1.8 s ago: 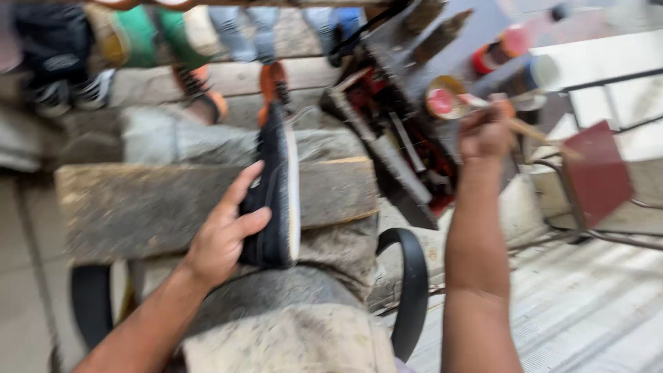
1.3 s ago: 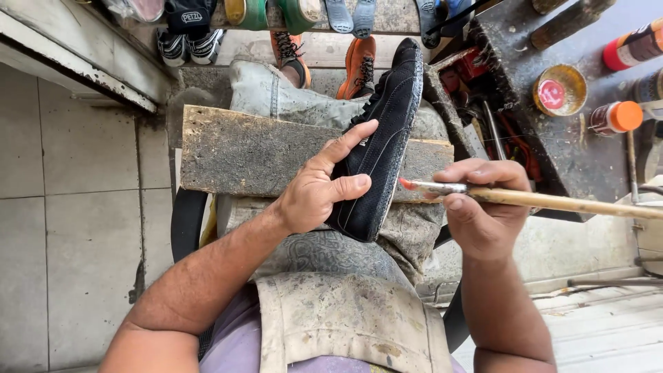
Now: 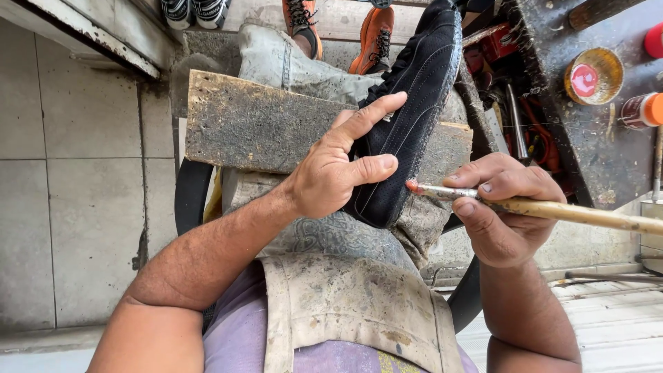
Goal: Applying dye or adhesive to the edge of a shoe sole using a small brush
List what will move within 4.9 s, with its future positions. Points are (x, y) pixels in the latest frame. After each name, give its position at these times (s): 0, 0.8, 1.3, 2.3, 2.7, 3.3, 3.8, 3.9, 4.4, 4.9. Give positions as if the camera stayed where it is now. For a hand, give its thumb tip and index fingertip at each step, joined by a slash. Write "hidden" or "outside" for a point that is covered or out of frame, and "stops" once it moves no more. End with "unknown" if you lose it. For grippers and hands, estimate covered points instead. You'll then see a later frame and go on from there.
black sneaker without outsole: (411, 114) (390, 121) (400, 115) (409, 143) (410, 141) (409, 157) (410, 142) (407, 143) (403, 135) (402, 142)
long wooden-handled brush: (544, 209) (526, 275) (545, 207) (591, 183) (581, 203) (609, 153) (539, 205) (533, 218) (518, 241) (539, 174)
left hand: (390, 163)/(396, 100) (383, 133)/(388, 89) (386, 154)/(388, 94) (384, 188)/(397, 127) (385, 186)/(401, 125) (379, 195)/(402, 137) (385, 185)/(403, 127) (385, 185)/(402, 127) (385, 170)/(396, 115) (377, 157)/(393, 112)
right hand: (460, 203)/(486, 194) (429, 238)/(451, 240) (451, 203)/(486, 190) (484, 158)/(512, 157) (465, 191)/(487, 192) (500, 138)/(525, 135) (453, 209)/(474, 207) (445, 221)/(465, 220) (440, 232)/(452, 232) (455, 175)/(481, 175)

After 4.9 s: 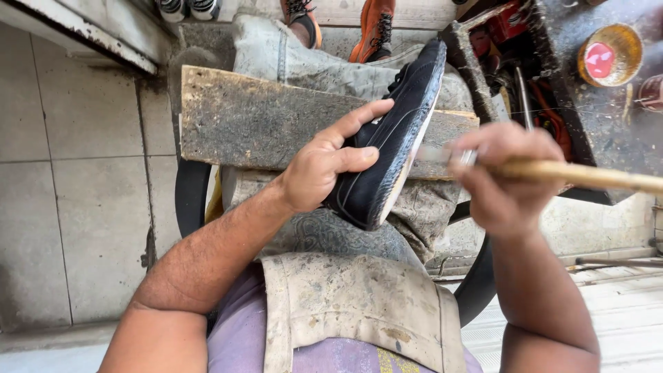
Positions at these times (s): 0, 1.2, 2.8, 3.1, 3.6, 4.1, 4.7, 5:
black sneaker without outsole: (399, 137) (344, 131) (438, 77) (432, 77) (430, 78) (432, 118) (437, 124) (446, 114)
long wooden-handled brush: (544, 170) outside (643, 139) (635, 121) (631, 124) (643, 173) (655, 267) outside
left hand: (373, 153)/(389, 105) (298, 188)/(310, 109) (436, 144)/(431, 71) (431, 142)/(434, 79) (427, 143)/(438, 78) (435, 154)/(443, 78) (427, 164)/(439, 96) (449, 153)/(467, 62)
right hand: (454, 172)/(481, 172) (628, 56)/(640, 51) (543, 141)/(583, 119) (520, 127)/(557, 110) (512, 132)/(561, 111) (519, 166)/(573, 153) (510, 201)/(537, 209) (527, 183)/(587, 170)

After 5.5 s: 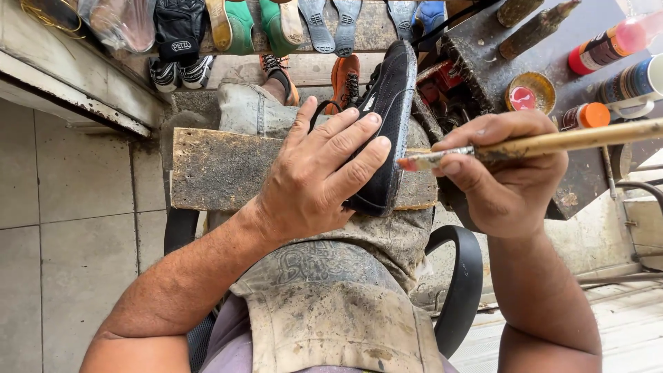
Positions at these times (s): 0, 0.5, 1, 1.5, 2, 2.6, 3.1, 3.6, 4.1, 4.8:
black sneaker without outsole: (386, 126) (383, 132) (371, 161) (375, 153) (367, 155) (367, 175) (368, 180) (372, 172) (301, 134) (321, 122)
long wooden-handled brush: (539, 145) (527, 161) (516, 239) (531, 185) (508, 214) (517, 161) (509, 150) (481, 197) outside (626, 139)
left hand: (368, 178)/(384, 144) (362, 178)/(384, 149) (388, 200)/(378, 137) (375, 190)/(361, 129) (361, 208)/(340, 145) (348, 233)/(342, 181) (352, 221)/(354, 186) (364, 211)/(367, 165) (269, 150)/(265, 79) (292, 78)/(317, 59)
right hand: (445, 162)/(486, 138) (446, 178)/(479, 151) (432, 229)/(449, 229) (425, 183)/(460, 168) (399, 162)/(421, 169) (418, 155)/(439, 154) (423, 154)/(440, 151) (400, 221)/(413, 205) (566, 103)/(572, 99) (585, 110)/(590, 111)

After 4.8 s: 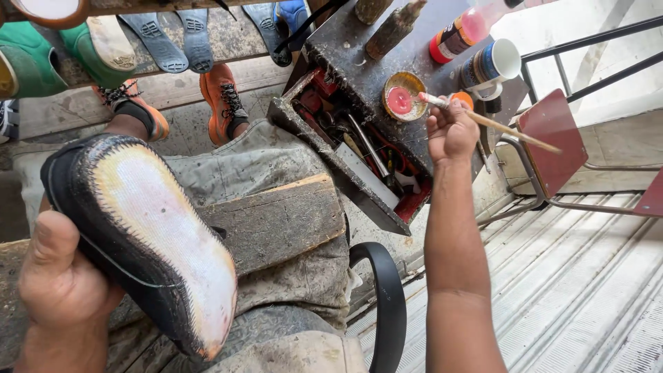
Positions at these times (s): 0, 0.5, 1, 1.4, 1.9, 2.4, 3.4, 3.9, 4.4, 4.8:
black sneaker without outsole: (147, 238) (165, 251) (221, 265) (210, 304) (193, 330) (197, 314) (199, 322) (193, 311) (187, 298) (196, 290)
long wooden-handled brush: (489, 123) (485, 135) (422, 208) (430, 221) (420, 240) (396, 303) (429, 214) (407, 290) (388, 367) (391, 293)
left hand: (48, 219)/(120, 138) (87, 228)/(118, 150) (190, 246)/(211, 189) (197, 302)/(212, 226) (180, 329)/(208, 229) (187, 287)/(204, 218) (186, 339)/(199, 236) (186, 309)/(202, 240) (182, 274)/(198, 222) (181, 257)/(206, 204)
right hand: (453, 100)/(457, 101) (444, 101)/(451, 106) (389, 212)/(418, 185) (329, 228)/(360, 207) (325, 246)/(359, 224) (300, 291)/(336, 283) (317, 226)/(357, 207) (308, 286)/(343, 275) (260, 334)/(287, 333) (286, 282)/(314, 278)

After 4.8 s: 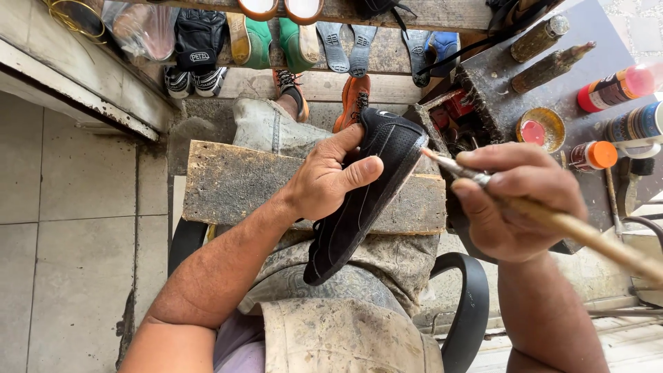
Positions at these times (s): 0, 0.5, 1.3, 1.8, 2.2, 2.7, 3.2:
black sneaker without outsole: (367, 194) (356, 192) (356, 201) (359, 198) (356, 196) (363, 146) (351, 210)
long wooden-handled brush: (544, 216) (545, 207) (545, 142) (498, 180) (502, 215) (528, 204) (443, 235)
left hand: (377, 161)/(390, 141) (346, 132)/(381, 124) (366, 133)/(378, 139) (366, 128)/(383, 141) (360, 127)/(378, 130) (338, 126)/(334, 108) (323, 251)/(308, 195)
right hand: (453, 193)/(477, 195) (428, 196)/(435, 209) (436, 148)/(470, 148) (402, 208)/(416, 206) (410, 187)/(427, 199) (449, 192)/(474, 199) (404, 214)/(408, 213)

